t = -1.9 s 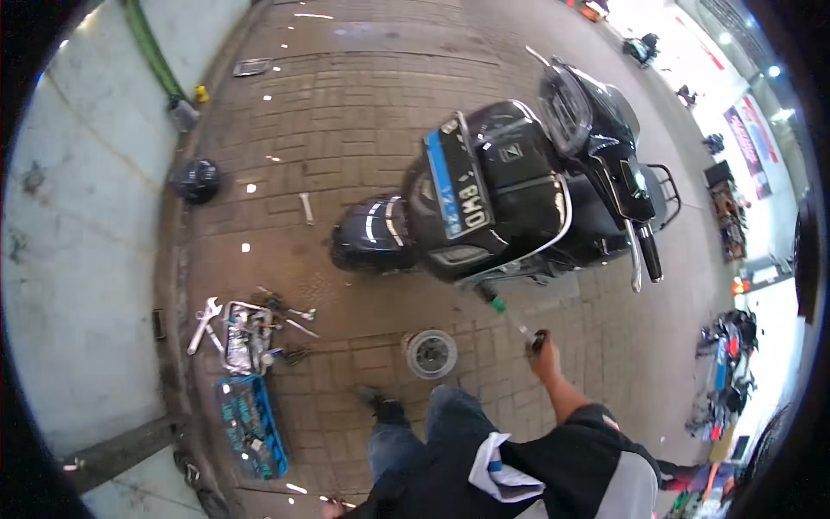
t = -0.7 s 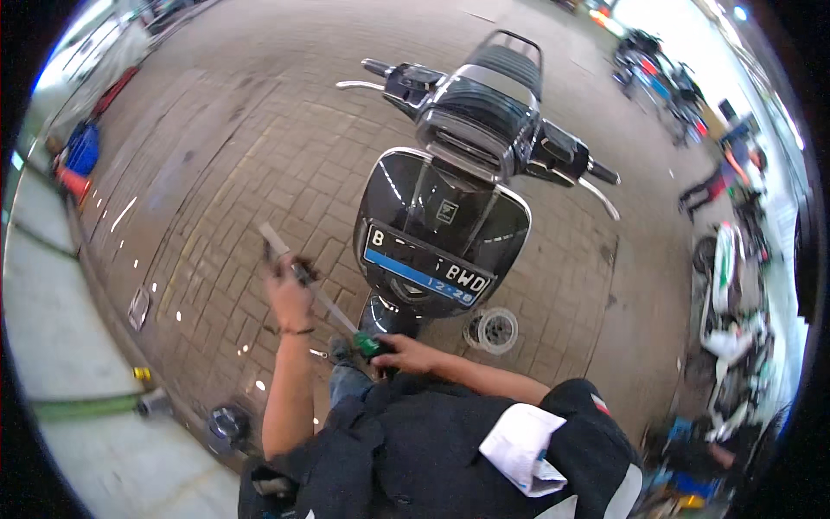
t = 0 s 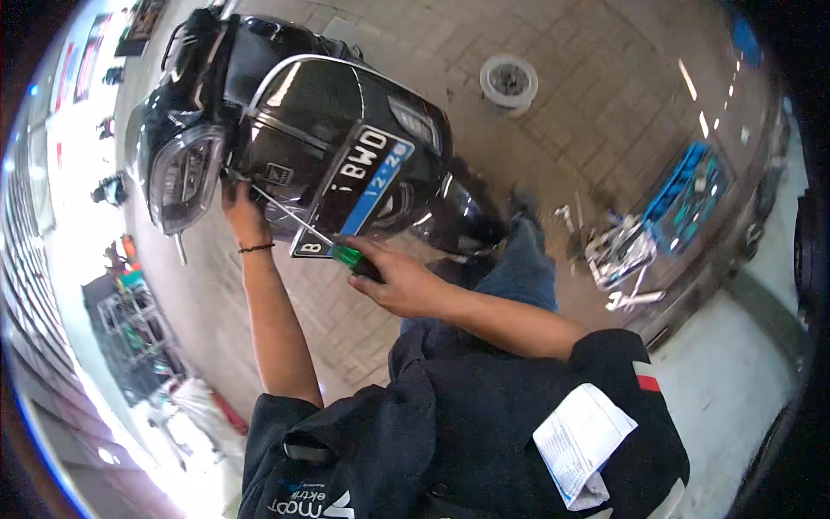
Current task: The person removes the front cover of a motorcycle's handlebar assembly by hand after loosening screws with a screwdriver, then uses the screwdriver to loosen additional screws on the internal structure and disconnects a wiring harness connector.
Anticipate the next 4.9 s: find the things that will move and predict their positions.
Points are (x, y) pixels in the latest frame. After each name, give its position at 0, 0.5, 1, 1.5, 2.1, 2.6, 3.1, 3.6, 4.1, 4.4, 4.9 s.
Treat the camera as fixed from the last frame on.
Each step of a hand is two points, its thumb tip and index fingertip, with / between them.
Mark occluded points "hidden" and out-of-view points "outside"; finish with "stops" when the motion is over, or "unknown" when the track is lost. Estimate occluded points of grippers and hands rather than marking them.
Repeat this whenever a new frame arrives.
long screwdriver with green and black handle: (319, 237) (302, 226) (305, 217) (298, 220) (299, 216) (260, 221) (328, 216) (312, 227) (304, 252) stops
black handlebar front cover with headlight: (175, 162) (175, 162) (175, 162) (175, 162) (175, 162) (207, 123) (183, 137) (169, 141) (176, 149) stops
left hand: (247, 180)/(239, 166) (242, 155)/(242, 146) (245, 152)/(242, 142) (242, 151)/(243, 137) (142, 217)/(144, 209) (160, 174)/(166, 167) (156, 180)/(156, 168) (158, 185)/(152, 172) (153, 183)/(151, 168) stops
right hand: (355, 280)/(345, 236) (333, 280)/(330, 240) (338, 271)/(333, 229) (316, 288)/(313, 240) (324, 250)/(336, 215) (298, 271)/(283, 220) (365, 251)/(376, 222) (343, 257)/(336, 234) (326, 300)/(324, 256) (323, 306)/(321, 265) (322, 301)/(317, 260)

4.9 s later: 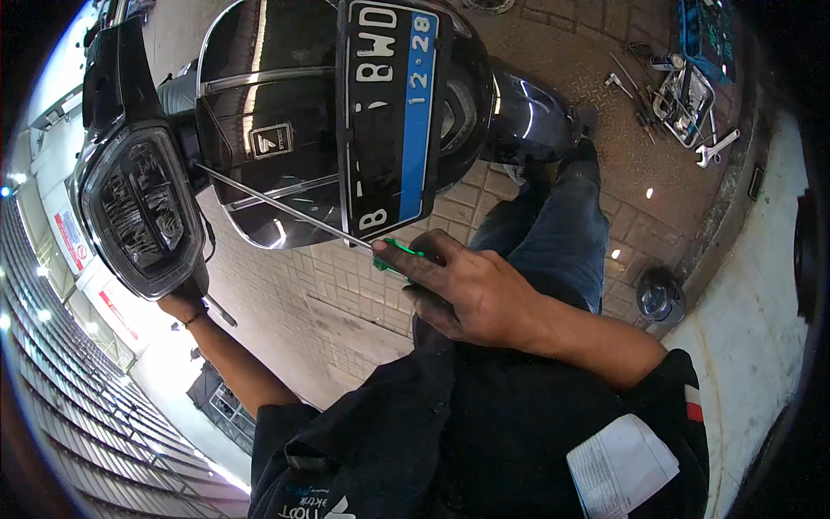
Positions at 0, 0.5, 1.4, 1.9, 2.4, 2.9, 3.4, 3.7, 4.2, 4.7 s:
long screwdriver with green and black handle: (357, 241) (318, 239) (336, 227) (321, 189) (369, 139) (392, 115) (396, 133) (376, 149) (365, 166) (356, 142)
left hand: (155, 270)/(150, 255) (181, 261)/(161, 259) (221, 292)/(217, 284) (251, 105)/(236, 103) (261, 100)/(240, 105) (244, 114)/(224, 118) (260, 98)/(240, 89) (246, 110)/(232, 100) (242, 112)/(229, 110) (239, 116)/(226, 111)
right hand: (420, 299)/(382, 242) (389, 274)/(373, 242) (412, 282)/(415, 219) (427, 242)/(421, 102) (385, 174)/(402, 113) (344, 137)/(368, 99) (328, 146)/(353, 104) (307, 155)/(334, 113) (292, 193)/(312, 140) (298, 171)/(311, 132)

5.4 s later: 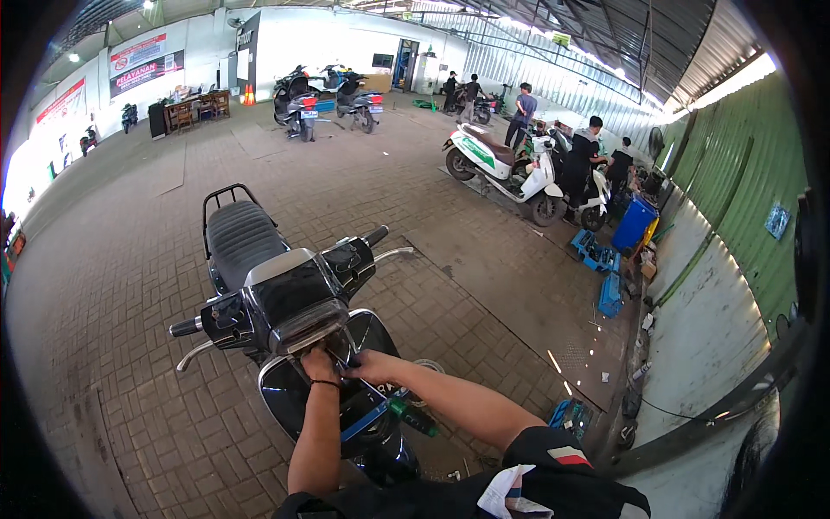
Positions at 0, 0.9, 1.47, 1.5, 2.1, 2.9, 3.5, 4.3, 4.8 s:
long screwdriver with green and black handle: (381, 396) (363, 410) (366, 407) (368, 406) (390, 363) (346, 317) (346, 321) (346, 326) (380, 313)
left hand: (323, 336)/(321, 328) (312, 339)/(309, 334) (310, 337)/(302, 330) (310, 337)/(302, 331) (286, 345)/(290, 332) (278, 343)/(294, 330) (280, 349)/(271, 348) (221, 330)/(230, 312) (220, 333)/(229, 315)
right hand: (345, 377)/(350, 375) (336, 383)/(341, 376) (338, 381)/(342, 375) (340, 380)/(343, 375) (366, 341)/(367, 355) (335, 287)/(327, 312) (333, 302)/(327, 317) (327, 301)/(326, 311) (371, 273)/(360, 289)

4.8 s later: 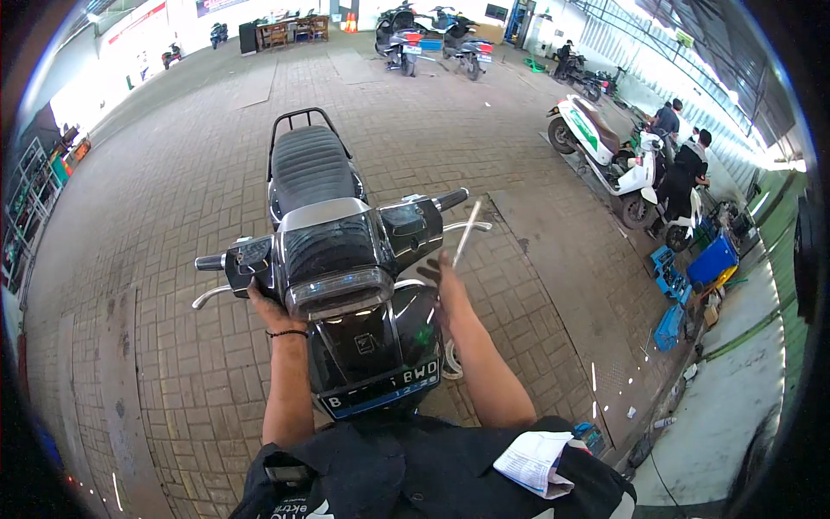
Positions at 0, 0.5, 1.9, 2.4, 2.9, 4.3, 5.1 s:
long screwdriver with green and black handle: (440, 296) (422, 270) (428, 270) (424, 269) (437, 272) (462, 269) (449, 260)
left hand: (253, 277)/(268, 258) (251, 275)/(264, 257) (244, 279)/(259, 257) (237, 280)/(256, 257) (242, 283)/(259, 259) (239, 276)/(229, 276) (228, 251)/(218, 263)
right hand: (442, 249)/(425, 261) (418, 229)/(409, 245) (428, 226)/(415, 242) (427, 221)/(409, 236) (434, 232)/(418, 247) (456, 233)/(455, 243) (433, 227)/(432, 250)

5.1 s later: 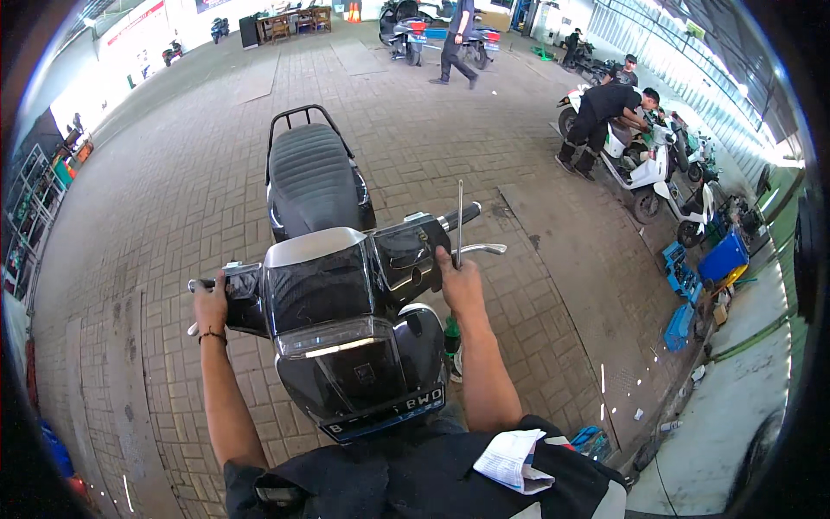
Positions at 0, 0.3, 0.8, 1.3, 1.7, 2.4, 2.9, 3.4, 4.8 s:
long screwdriver with green and black handle: (456, 283) (464, 280) (457, 280) (470, 298) (469, 323) (471, 303) (454, 296) (459, 298) (397, 328)
left hand: (220, 272)/(211, 282) (224, 258)/(220, 273) (224, 266)/(224, 285) (220, 267)/(216, 283) (266, 298)/(255, 278) (296, 244)/(286, 250) (299, 241)/(285, 252) (298, 244)/(285, 256) (318, 341)/(301, 308)
right hand: (438, 248)/(438, 270) (445, 246)/(450, 265) (440, 240)/(445, 267) (457, 264)/(456, 271) (455, 293)/(449, 301) (461, 271)/(460, 280) (427, 289)/(441, 260) (435, 275)/(444, 269) (367, 322)/(371, 273)

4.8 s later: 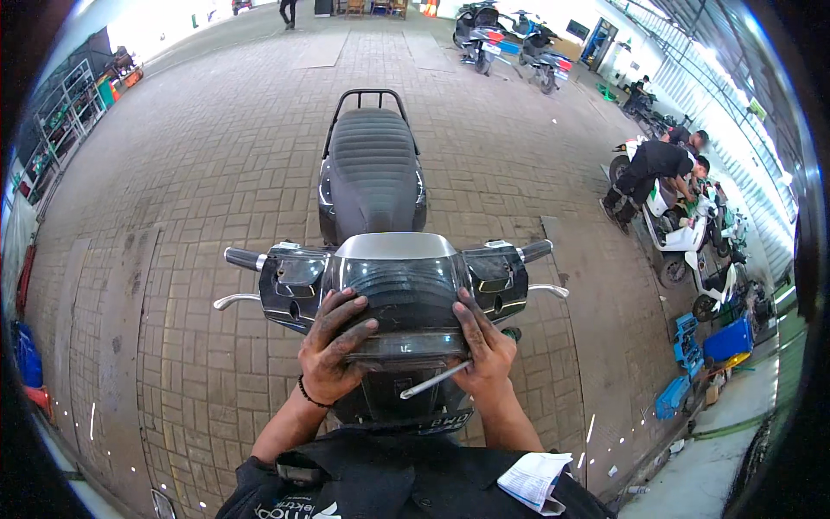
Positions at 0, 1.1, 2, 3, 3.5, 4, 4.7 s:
long screwdriver with green and black handle: (472, 361) (508, 324) (500, 326) (510, 322) (511, 327) (512, 377) (510, 441)
black handlebar front cover with headlight: (396, 306) (389, 299) (382, 299) (395, 306) (380, 301) (349, 268) (357, 261)
left hand: (385, 358)/(376, 322) (267, 264)/(258, 262) (260, 256)/(257, 254) (269, 249)/(260, 253) (263, 244)/(253, 241) (234, 226)/(239, 225) (241, 268)/(252, 239)
right hand: (439, 347)/(460, 301) (508, 281)/(498, 298) (513, 276)/(495, 295) (515, 279)/(507, 300) (512, 278)/(498, 300) (512, 289)/(504, 285) (511, 413)/(494, 411)

